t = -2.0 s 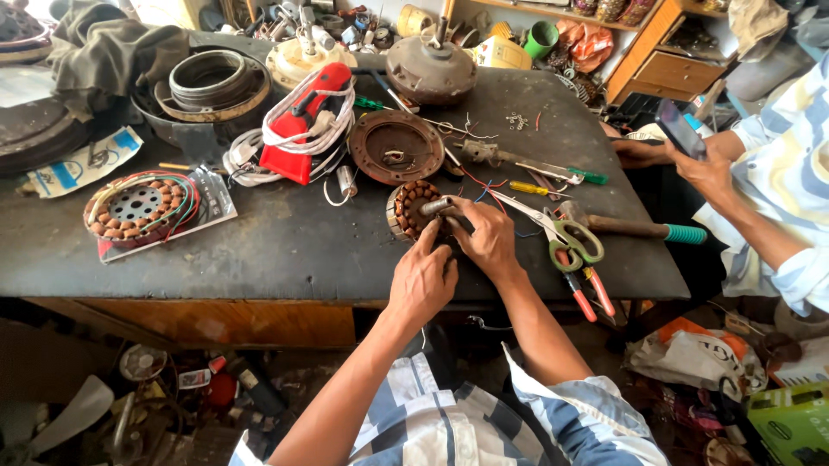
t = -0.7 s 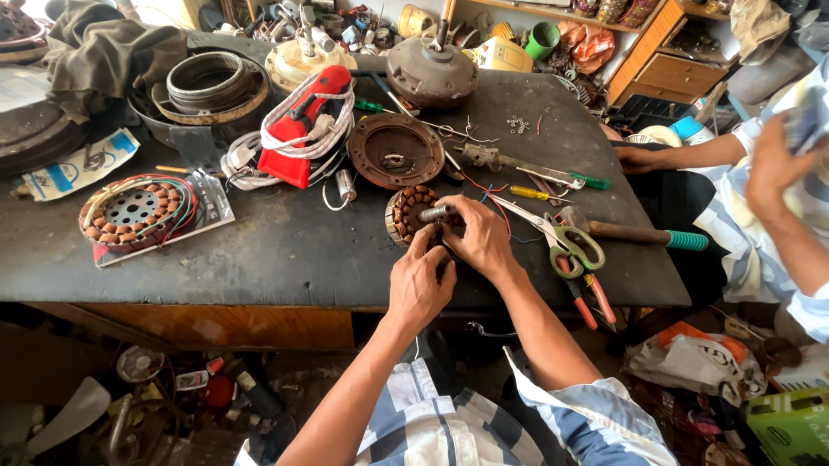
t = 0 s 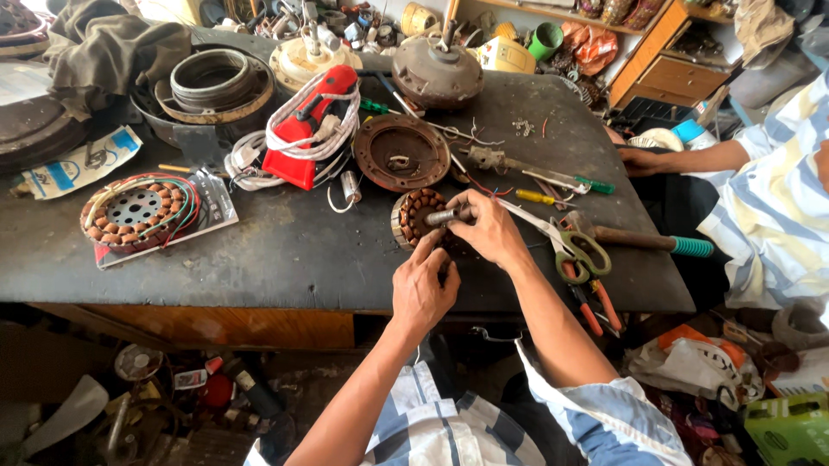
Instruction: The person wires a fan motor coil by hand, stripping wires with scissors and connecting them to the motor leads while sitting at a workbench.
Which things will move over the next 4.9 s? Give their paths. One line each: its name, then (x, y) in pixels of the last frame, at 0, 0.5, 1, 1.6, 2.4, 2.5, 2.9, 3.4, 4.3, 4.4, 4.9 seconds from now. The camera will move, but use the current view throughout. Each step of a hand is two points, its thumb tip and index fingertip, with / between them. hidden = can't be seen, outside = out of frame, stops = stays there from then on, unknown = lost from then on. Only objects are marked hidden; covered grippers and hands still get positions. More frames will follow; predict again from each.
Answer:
right hand: (451, 228)/(451, 210) (451, 225)/(453, 210) (464, 224)/(467, 213) (455, 233)/(455, 220) (452, 231)/(462, 223) (449, 229)/(461, 219) (452, 230)/(460, 223) (460, 229)/(466, 218) (452, 233)/(459, 226) stops

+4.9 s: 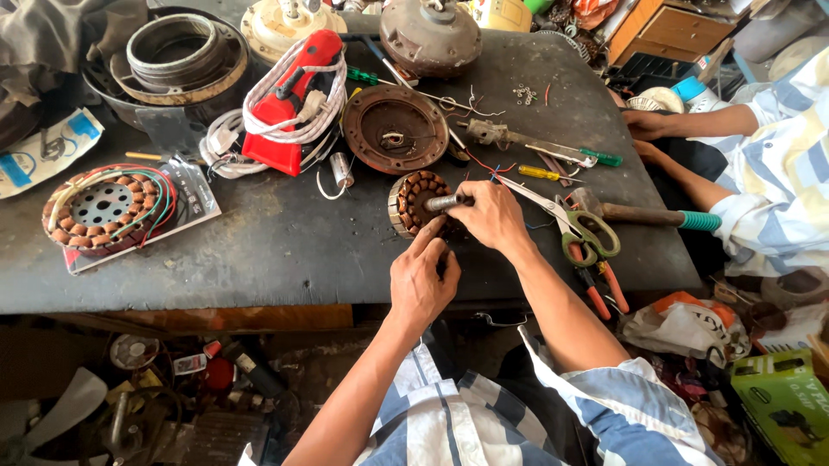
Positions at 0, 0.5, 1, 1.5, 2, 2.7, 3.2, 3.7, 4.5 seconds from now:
left hand: (450, 254)/(444, 252) (453, 254)/(447, 252) (452, 255)/(448, 253) (480, 265)/(473, 262) (467, 254)/(461, 251) (465, 251)/(459, 250) (463, 251)/(457, 250) stops
right hand: (452, 209)/(459, 202) (461, 212)/(467, 201) (452, 218)/(461, 209) (486, 226)/(497, 219) (467, 218)/(472, 212) (463, 211)/(471, 205) (463, 213)/(468, 207) (464, 213)/(468, 206) (470, 221)/(462, 215)

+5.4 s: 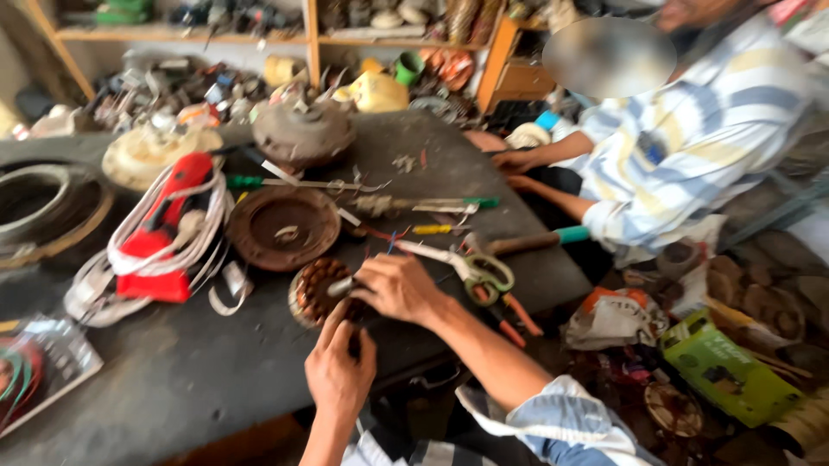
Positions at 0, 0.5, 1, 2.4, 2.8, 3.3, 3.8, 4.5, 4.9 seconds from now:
right hand: (354, 295)/(362, 280) (350, 289)/(357, 277) (351, 288)/(357, 275) (351, 284)/(357, 277) (465, 71)/(469, 68) (520, 94)/(517, 81) (361, 296)/(356, 281) (357, 292)/(357, 283) (363, 296)/(355, 295)

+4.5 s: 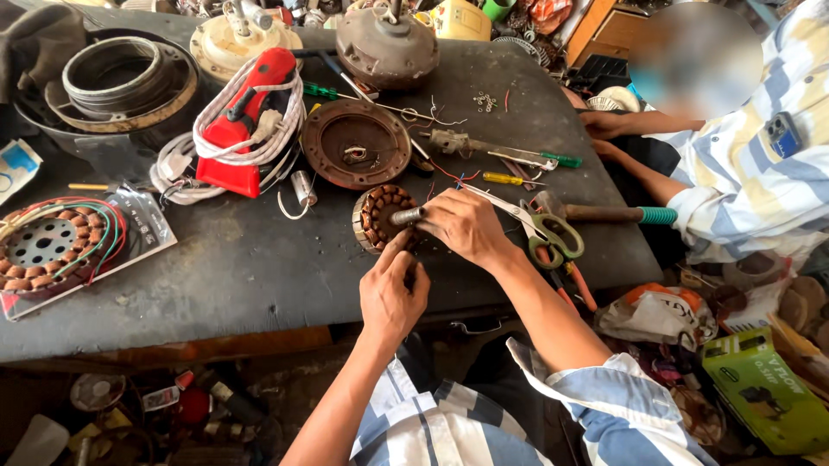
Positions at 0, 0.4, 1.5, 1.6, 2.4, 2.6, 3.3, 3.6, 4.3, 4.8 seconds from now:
left hand: (418, 265)/(412, 264) (418, 266)/(412, 268) (412, 267)/(405, 266) (413, 266)/(406, 266) (417, 262)/(410, 262) (422, 264)/(413, 265) (413, 271)/(408, 269) (411, 261)/(404, 261) (423, 315)/(428, 297) (459, 390)/(460, 363)
right hand: (422, 226)/(424, 216) (427, 231)/(420, 228) (413, 227)/(413, 211) (412, 231)/(414, 216) (420, 234)/(421, 222) (427, 232)/(426, 227) (415, 234)/(414, 224) (424, 198)/(426, 187) outside (472, 238)/(469, 219)

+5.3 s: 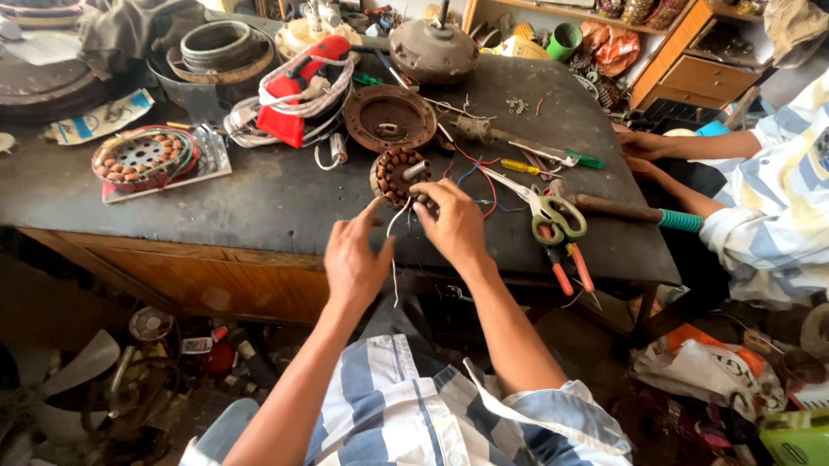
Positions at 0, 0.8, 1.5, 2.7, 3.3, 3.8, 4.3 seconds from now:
green-handled scissors: (535, 202) (535, 202) (531, 203) (537, 196) (503, 205) stops
hammer with teal grip: (619, 208) (619, 208) (619, 208) (599, 190) (590, 196) stops
white motor lead wire: (390, 239) (390, 239) (390, 239) (390, 239) (390, 239) (378, 233) (373, 243)
left hand: (389, 240)/(378, 196) (401, 237)/(378, 191) (343, 235)/(340, 211) (358, 244)/(345, 209) (376, 256)/(360, 199) (371, 268)/(361, 212) (369, 293)/(364, 247)
right hand: (415, 207)/(413, 190) (414, 207)/(413, 196) (537, 225)/(546, 202) (563, 209)/(541, 182) (531, 173)/(524, 160) (542, 162)/(536, 157) (548, 181)/(540, 172)

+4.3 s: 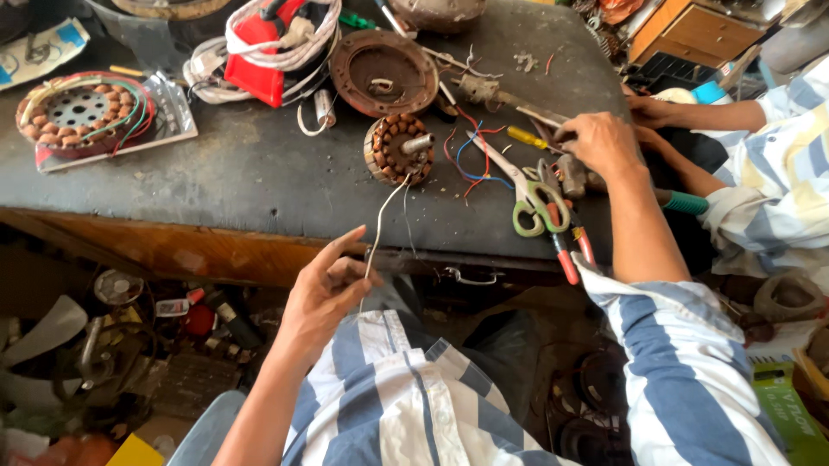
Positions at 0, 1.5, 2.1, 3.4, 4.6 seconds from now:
white motor lead wire: (378, 233) (406, 220) stops
thin white insulation sleeve: (540, 118) (496, 260) (521, 259) (514, 252) (486, 263)
left hand: (371, 287)/(364, 230) (460, 264)/(464, 250) (468, 260)/(470, 250) (475, 262)/(471, 256) (474, 269)/(473, 263)
right hand: (567, 149)/(558, 138) (493, 262)/(497, 244) (513, 260)/(542, 234) (511, 254)/(523, 243) (484, 270)/(489, 262)

